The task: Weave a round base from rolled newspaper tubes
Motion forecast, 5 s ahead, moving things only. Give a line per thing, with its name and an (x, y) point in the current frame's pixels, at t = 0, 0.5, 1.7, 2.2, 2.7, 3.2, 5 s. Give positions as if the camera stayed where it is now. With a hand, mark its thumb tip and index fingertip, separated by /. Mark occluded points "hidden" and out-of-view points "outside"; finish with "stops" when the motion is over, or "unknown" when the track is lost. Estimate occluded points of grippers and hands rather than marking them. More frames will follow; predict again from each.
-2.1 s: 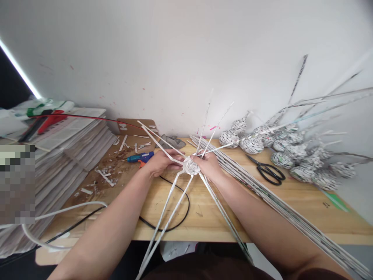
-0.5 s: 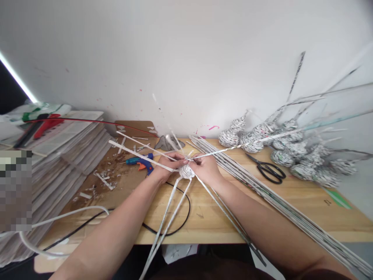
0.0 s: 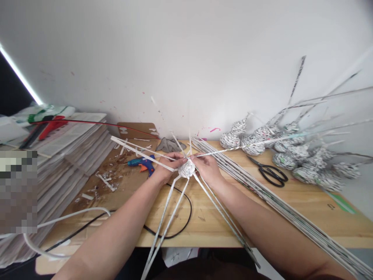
woven newspaper base with spokes: (186, 168) (186, 169) (186, 171) (182, 167) (182, 168) (183, 169) (183, 175)
right hand: (191, 157)/(190, 160) (190, 157)/(188, 161) (189, 160)/(186, 159) (194, 160)/(190, 155) (193, 164)/(188, 164) (216, 162)/(223, 152) unknown

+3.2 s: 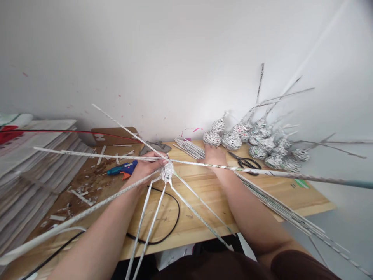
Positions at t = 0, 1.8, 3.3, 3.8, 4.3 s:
woven newspaper base with spokes: (167, 171) (167, 176) (169, 181) stops
bundle of newspaper tubes: (239, 177) hidden (214, 155) (206, 155) (202, 153)
left hand: (169, 161)/(165, 159) (169, 167)/(167, 162) (172, 171)/(171, 167) stops

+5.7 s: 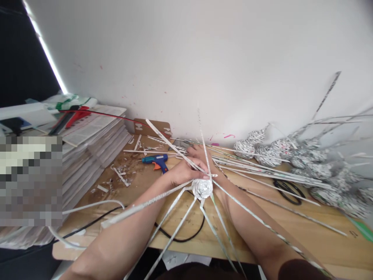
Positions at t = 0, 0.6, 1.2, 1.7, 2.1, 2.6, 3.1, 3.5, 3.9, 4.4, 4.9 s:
woven newspaper base with spokes: (202, 188) (201, 190) (192, 193) (187, 192) (183, 193) (186, 193) stops
bundle of newspaper tubes: hidden (238, 165) (231, 165) (222, 163) (219, 165) (221, 166) (221, 166) (221, 165) (227, 168) stops
single newspaper tube: hidden hidden hidden hidden hidden hidden hidden hidden outside (297, 155) (252, 166)
left hand: (210, 179)/(207, 175) (209, 180)/(205, 176) (199, 183)/(198, 179) (191, 181)/(191, 178) (188, 182)/(189, 180) (192, 182)/(192, 180) (194, 183)/(194, 180) (193, 183)/(193, 181) (195, 184)/(194, 181) stops

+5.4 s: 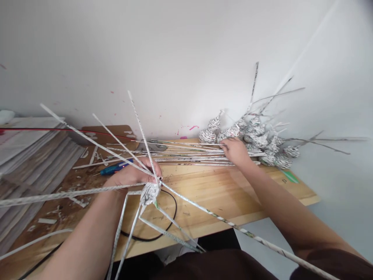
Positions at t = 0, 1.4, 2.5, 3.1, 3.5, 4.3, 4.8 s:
bundle of newspaper tubes: (186, 155) (183, 151) (189, 151) (182, 152) (175, 149) (186, 148) (186, 148)
grey cloth: (153, 146) (153, 146) (153, 146) (153, 146) (153, 146) (145, 143) (143, 140)
right hand: (222, 146)/(220, 146) (224, 151)/(220, 147) (224, 153)/(219, 148) (226, 147)/(232, 142) (209, 143)/(211, 143) (152, 141)/(156, 147) (148, 133)/(148, 136)

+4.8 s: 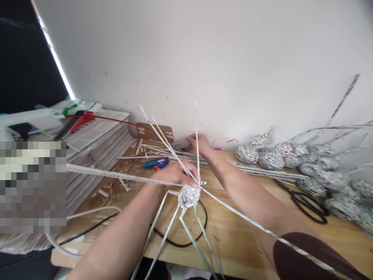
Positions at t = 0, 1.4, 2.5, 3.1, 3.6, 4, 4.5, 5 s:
bundle of newspaper tubes: (236, 166) (236, 166) (236, 166) (217, 165) (220, 165) (223, 165) (213, 163) (210, 163)
grey cloth: (182, 143) (210, 149) (215, 150) stops
right hand: (187, 138)/(186, 140) (207, 148)/(206, 145) (181, 157)/(181, 157) (179, 151)/(178, 153) unknown

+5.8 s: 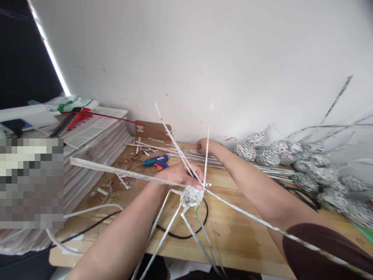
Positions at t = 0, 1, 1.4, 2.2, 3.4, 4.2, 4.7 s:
woven newspaper base with spokes: (192, 197) (192, 197) (192, 197) (191, 194) (190, 184) (187, 178) (186, 178)
long bent newspaper tube: hidden (195, 142) (236, 77) outside hidden (289, 169) (296, 168)
left hand: (203, 190)/(203, 185) (203, 191)/(202, 185) (203, 190)/(201, 184) (203, 187)/(200, 182) (198, 178)/(196, 173) (196, 171)/(192, 169) (195, 171)/(192, 168)
right hand: (199, 152)/(198, 152) (194, 142)/(195, 142) (242, 76)/(232, 78) outside/(334, 11) unknown

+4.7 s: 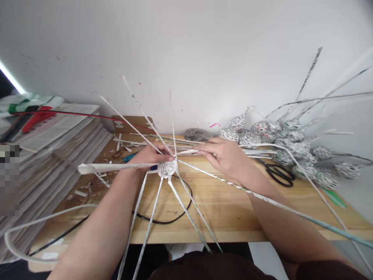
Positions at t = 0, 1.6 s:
woven newspaper base with spokes: (167, 168) (172, 157)
long bent newspaper tube: (265, 145) (274, 154)
left hand: (175, 160)/(173, 158) (172, 146)/(169, 144)
right hand: (203, 151)/(195, 150) (195, 164)/(197, 166)

